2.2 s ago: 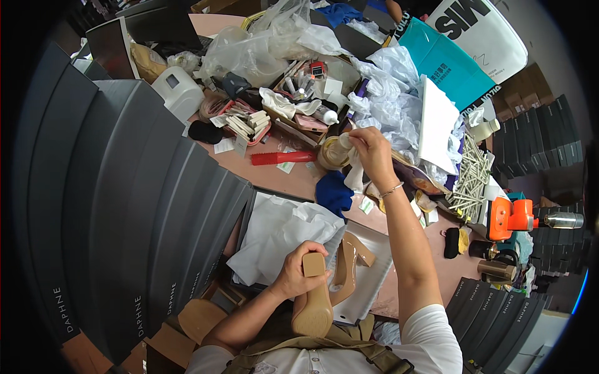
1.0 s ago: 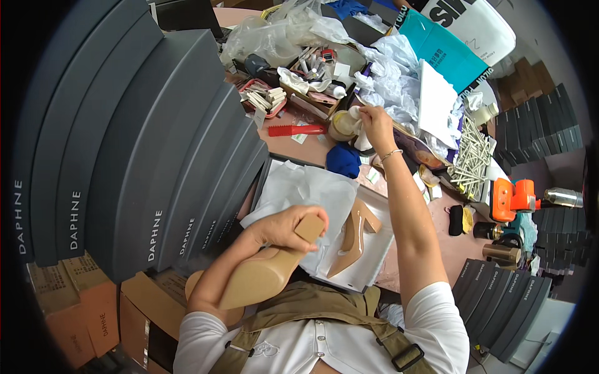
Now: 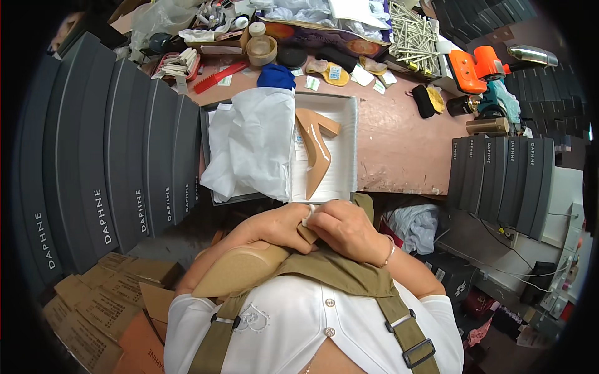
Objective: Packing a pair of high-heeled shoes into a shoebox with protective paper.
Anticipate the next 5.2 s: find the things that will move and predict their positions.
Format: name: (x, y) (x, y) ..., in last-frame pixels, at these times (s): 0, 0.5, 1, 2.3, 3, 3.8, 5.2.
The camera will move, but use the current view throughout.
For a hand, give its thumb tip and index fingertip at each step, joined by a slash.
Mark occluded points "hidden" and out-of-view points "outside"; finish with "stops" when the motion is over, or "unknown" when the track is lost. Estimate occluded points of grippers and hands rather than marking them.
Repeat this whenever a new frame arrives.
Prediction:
beige high-heeled shoe: (251, 264) (253, 258) (255, 249) (259, 251) (262, 249) (256, 259) (280, 232)
small white wiping cloth: (310, 215) hidden hidden (328, 214) (337, 213) (301, 23) (329, 25)
left hand: (308, 250)/(324, 233) (313, 246)/(326, 226) (310, 231)/(315, 210) (308, 238)/(318, 217) (314, 232)/(320, 209) (297, 231)/(292, 211) (333, 201)/(362, 173)
right hand: (319, 234)/(319, 228) (324, 212)/(322, 208) (356, 153)/(352, 147) (321, 235)/(318, 226) (345, 223)/(346, 216) (310, 18)/(307, 3) (331, 208)/(312, 166)

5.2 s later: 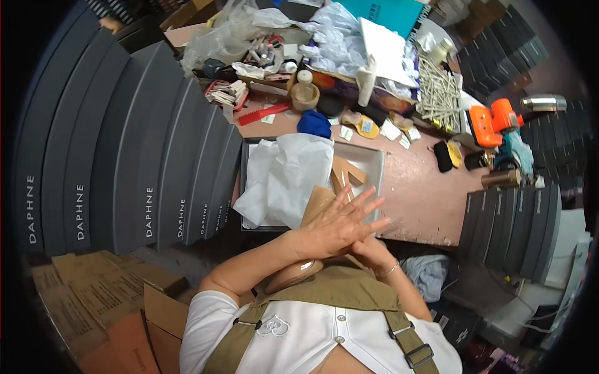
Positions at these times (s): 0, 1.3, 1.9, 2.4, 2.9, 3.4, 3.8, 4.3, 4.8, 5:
beige high-heeled shoe: (304, 262) (355, 220) (362, 214) (337, 209) (352, 218) (372, 197) (419, 209) (401, 196) stops
beige high-heeled shoe: (343, 178) (343, 178) (343, 178) (343, 178) (343, 178) (343, 178) (343, 178) (359, 186) (362, 245) (380, 226)
white shoe dust bag: (292, 178) (292, 178) (295, 154) (274, 166) (328, 171) (375, 190) (421, 202) (413, 190) stops
white shoe dust bag: (256, 181) (256, 181) (256, 181) (256, 181) (256, 181) (256, 181) (256, 181) (256, 181) (276, 180) (277, 184)
left hand: (355, 241)/(383, 218) (278, 120)/(282, 124) (298, 179)/(288, 180) (288, 200)/(286, 189) (329, 230)/(340, 215) (372, 258)/(391, 253) (371, 226)/(366, 199) (347, 226)/(346, 219) (277, 152)/(279, 139) (280, 152)/(283, 139)
right hand: (354, 246)/(340, 209) (381, 259)/(376, 236) (419, 225)/(393, 223) (382, 212)/(355, 212) (385, 215)/(362, 206) (395, 230)/(389, 214) (406, 216)/(410, 205) (403, 201)/(404, 170) (390, 271)/(377, 244) (404, 255)/(396, 232)

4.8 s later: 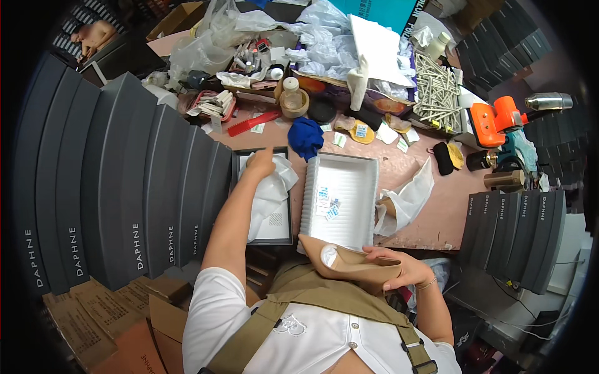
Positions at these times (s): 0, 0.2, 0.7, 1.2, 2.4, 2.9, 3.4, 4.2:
beige high-heeled shoe: (351, 266) (369, 247) (369, 247) (373, 236) (356, 218) (358, 199) (244, 160) (324, 210)
white shoe dust bag: (270, 190) (271, 194) (270, 196) (313, 172) (322, 182) (350, 196) (245, 157) (324, 212)
left hand: (268, 162)/(270, 148) (271, 162)/(274, 148) (279, 169)/(279, 163) (305, 173)/(319, 147) (344, 242)/(353, 236) (367, 287)/(376, 276) (272, 204)/(267, 187) (292, 239)/(293, 242)
right hand: (382, 288)/(370, 260) (398, 273)/(390, 247) (404, 274)/(394, 255) (440, 263)/(402, 238) (389, 227)/(369, 210) (376, 218)/(363, 201) (314, 249)/(327, 213) (332, 231)/(338, 223)

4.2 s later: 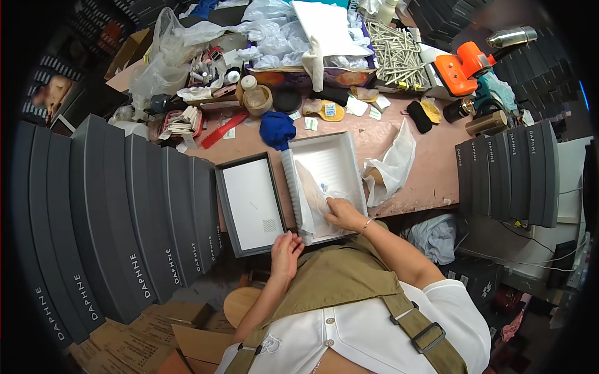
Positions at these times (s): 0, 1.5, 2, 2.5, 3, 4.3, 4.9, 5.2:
beige high-heeled shoe: (381, 174) (412, 182) (333, 202) (321, 172) (314, 175) hidden hidden hidden
white shoe dust bag: (392, 165) (412, 179) (335, 204) (323, 177) (313, 174) hidden hidden hidden
gray shoebox base: (325, 187) (325, 187) (325, 187) (325, 187) (325, 187) (309, 188) (549, 189) (555, 157)
gray shoebox lid: (251, 205) (251, 205) (251, 205) (251, 205) (249, 202) (311, 184) (563, 192) (562, 157)
white ribbed foam sheet: (325, 182) (329, 189) (320, 155) (320, 155) (341, 187) hidden hidden hidden
left hand: (289, 235)/(291, 237) (333, 170)/(334, 166) (292, 207)/(296, 167) (341, 190)/(323, 167) (283, 221)/(276, 218) (284, 200)/(285, 198) (452, 233)/(458, 205) (412, 243)/(413, 226)
right hand: (326, 216)/(330, 206) (410, 167)/(405, 159) (367, 228)/(363, 198) (357, 199)/(356, 198) (347, 223)/(344, 219) (332, 179)/(336, 176) (569, 217)/(569, 200) (575, 181)/(574, 176)

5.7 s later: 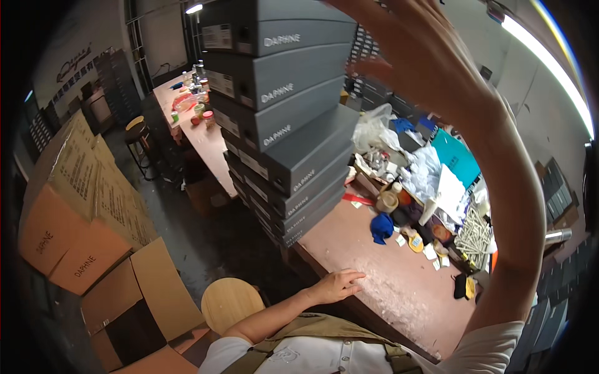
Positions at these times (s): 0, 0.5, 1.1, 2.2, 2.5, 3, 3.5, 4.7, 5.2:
gray shoebox base: hidden hidden (387, 284) (409, 268) stops
gray shoebox lid: hidden hidden (394, 278) (378, 252) (368, 238) stops
white ribbed foam sheet: hidden hidden hidden (388, 286) (381, 287) (395, 286) (365, 273) (378, 269) (378, 269)
beige high-heeled shoe: hidden hidden hidden hidden hidden (368, 280) (368, 317) (373, 262) (394, 265)
white shoe dust bag: hidden hidden hidden hidden hidden (394, 264) (400, 289) (365, 255) (385, 228)
left hand: (357, 289)/(360, 276) (363, 284)/(369, 270) (351, 263)/(357, 264) (344, 252)/(345, 232) (333, 257)/(339, 245) (369, 301)/(377, 287) (374, 257)/(368, 252) (341, 244)/(354, 256) (348, 231)/(346, 236)
right hand: (367, 58)/outside outside (378, 327)/(389, 322) (350, 289)/(359, 281) (381, 310)/(392, 300) (374, 289)/(377, 281) (383, 303)/(380, 298) (383, 268)/(391, 257) (403, 280)/(407, 286)

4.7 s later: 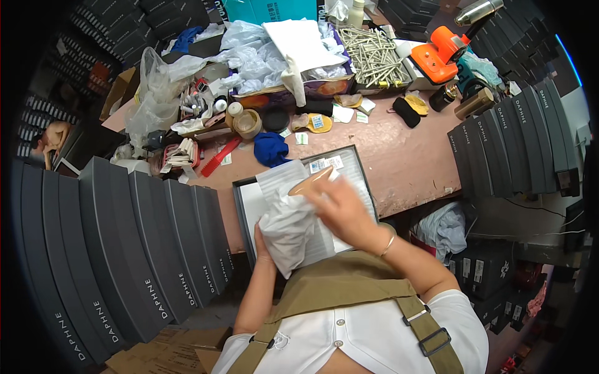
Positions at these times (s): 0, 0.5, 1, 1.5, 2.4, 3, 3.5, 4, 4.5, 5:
white ribbed foam sheet: (314, 220) (314, 220) (314, 220) (314, 220) (373, 180) (398, 178) stops
beige high-heeled shoe: (304, 192) (326, 171) (324, 216) (298, 214) (274, 203) stops
white shoe dust bag: (286, 227) (269, 195) (266, 200) stops
high-heeled shoe in white dust bag: hidden hidden hidden hidden (344, 214) (345, 209) (352, 189) (310, 212) (307, 200) (297, 189)
white shoe support stick: hidden (321, 171) (325, 232) (327, 227) (399, 203) (361, 190) (378, 177) (331, 171) (352, 196) (352, 217)
left hand: (260, 216)/(283, 208) (247, 216)/(252, 215) (285, 209)/(287, 191) (282, 195)/(285, 189) (335, 210)/(335, 199) (329, 192)/(330, 185) (315, 193)/(338, 191) (302, 202)/(311, 195) (322, 213)/(315, 203) (312, 199)/(310, 189)
right hand: (317, 217)/(313, 203) (352, 190)/(362, 184) (359, 208)/(361, 184) (318, 217)/(319, 226) (400, 190)/(396, 194) (347, 193)/(348, 181) (368, 189)/(365, 181) (332, 179)/(339, 177) (342, 202)/(340, 198) (347, 217)/(349, 194)

